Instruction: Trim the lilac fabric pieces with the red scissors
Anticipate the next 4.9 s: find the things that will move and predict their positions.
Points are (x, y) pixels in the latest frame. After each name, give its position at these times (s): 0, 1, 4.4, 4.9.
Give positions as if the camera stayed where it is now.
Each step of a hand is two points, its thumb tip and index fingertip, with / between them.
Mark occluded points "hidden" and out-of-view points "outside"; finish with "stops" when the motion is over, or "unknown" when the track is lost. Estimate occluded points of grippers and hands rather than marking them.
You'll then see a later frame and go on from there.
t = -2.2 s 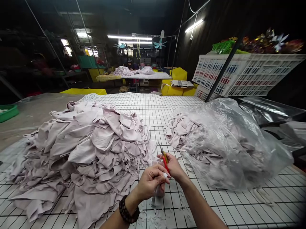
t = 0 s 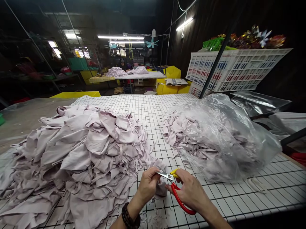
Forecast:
red and yellow scissors: (174, 182) (175, 164) hidden hidden
left hand: (161, 173)/(162, 180) (152, 178)/(154, 186) unknown
right hand: (170, 184)/(177, 183) (170, 169)/(169, 164) unknown

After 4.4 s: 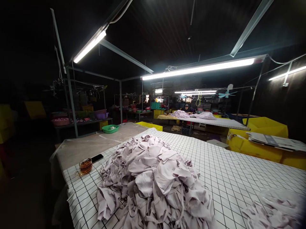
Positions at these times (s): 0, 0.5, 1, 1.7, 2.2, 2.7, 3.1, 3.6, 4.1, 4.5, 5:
lilac fabric piece: hidden hidden outside outside outside outside outside (199, 165) hidden hidden hidden

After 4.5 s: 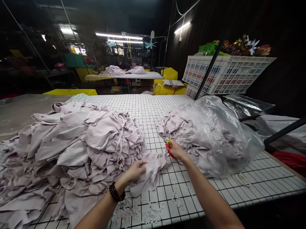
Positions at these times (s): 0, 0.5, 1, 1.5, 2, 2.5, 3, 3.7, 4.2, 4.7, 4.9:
red and yellow scissors: (168, 146) (170, 147) (174, 156) (165, 170) (162, 161) (164, 144) (162, 162) (166, 174) (165, 176) stops
lilac fabric piece: (152, 170) (150, 163) (151, 168) (140, 175) (136, 175) (150, 167) (156, 168) (157, 175) stops
left hand: (149, 169)/(150, 165) (140, 152)/(144, 150) (131, 176)/(136, 169) (165, 177)/(167, 180) (157, 170)/(156, 170) (157, 176)/(160, 176) (150, 166)/(153, 169) (153, 167)/(154, 171) (155, 170)/(155, 174) stops
right hand: (167, 149)/(167, 147) (169, 151)/(169, 148) (172, 160)/(173, 159) (165, 177)/(166, 172) (159, 168)/(162, 167) (162, 145)/(164, 144) (154, 164)/(157, 161) (161, 182)/(168, 175) (161, 181)/(168, 177) (161, 180)/(171, 180) (165, 177)/(173, 178)

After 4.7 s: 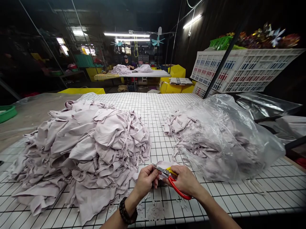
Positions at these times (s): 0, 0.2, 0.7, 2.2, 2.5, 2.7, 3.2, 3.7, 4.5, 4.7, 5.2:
red and yellow scissors: (171, 177) (172, 175) (179, 158) (175, 165) (169, 173) (172, 170) (163, 172) (168, 179) (168, 181) (171, 179) (174, 155)
lilac fabric piece: (162, 172) (161, 173) (161, 174) (147, 175) (146, 176) (146, 175) (144, 174) (136, 178) (135, 179) (136, 176) (128, 131)
left hand: (159, 169)/(160, 174) (158, 169)/(160, 174) (145, 171)/(146, 178) (164, 177)/(164, 181) (164, 176)/(166, 183) (164, 176)/(168, 180) (153, 168)/(156, 171) (154, 170)/(156, 176) (156, 172)/(157, 179) (159, 176)/(157, 174) (126, 130)/(125, 128)
right hand: (165, 179)/(175, 180) (169, 177)/(178, 178) (177, 167)/(177, 165) (167, 173)/(171, 168) (164, 178)/(164, 171) (166, 173)/(167, 169) (155, 171)/(159, 170) (162, 189)/(169, 179) (163, 184)/(174, 185) (167, 182)/(177, 183) (175, 157)/(175, 157)

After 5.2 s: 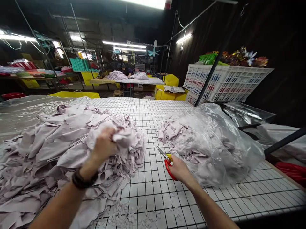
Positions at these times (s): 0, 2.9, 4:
red and yellow scissors: (168, 161) (167, 137) (164, 172)
lilac fabric piece: hidden (160, 166) (150, 173)
left hand: (120, 136)/(120, 134) (154, 165)/(160, 170) (139, 162)/(139, 164)
right hand: (168, 164)/(169, 163) (165, 142)/(165, 138) (162, 173)/(163, 172)

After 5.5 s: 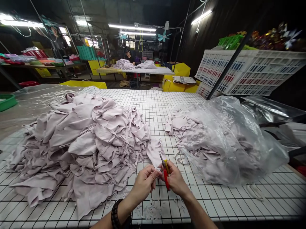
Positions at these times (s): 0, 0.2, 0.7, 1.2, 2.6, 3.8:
red and yellow scissors: (165, 170) (169, 169) (175, 175) (172, 175) (166, 161) (171, 163)
lilac fabric piece: (155, 155) (158, 155) (156, 156) (157, 156) (154, 161) (154, 158)
left hand: (159, 170)/(160, 177) (158, 167)/(159, 174) (159, 165)/(161, 169) (161, 169)/(162, 173) (155, 180)/(156, 172) (167, 159)/(163, 168)
right hand: (159, 174)/(162, 168) (160, 167)/(163, 165) (170, 180)/(178, 176) (168, 179)/(173, 175) (166, 163)/(166, 161) (168, 169)/(169, 165)

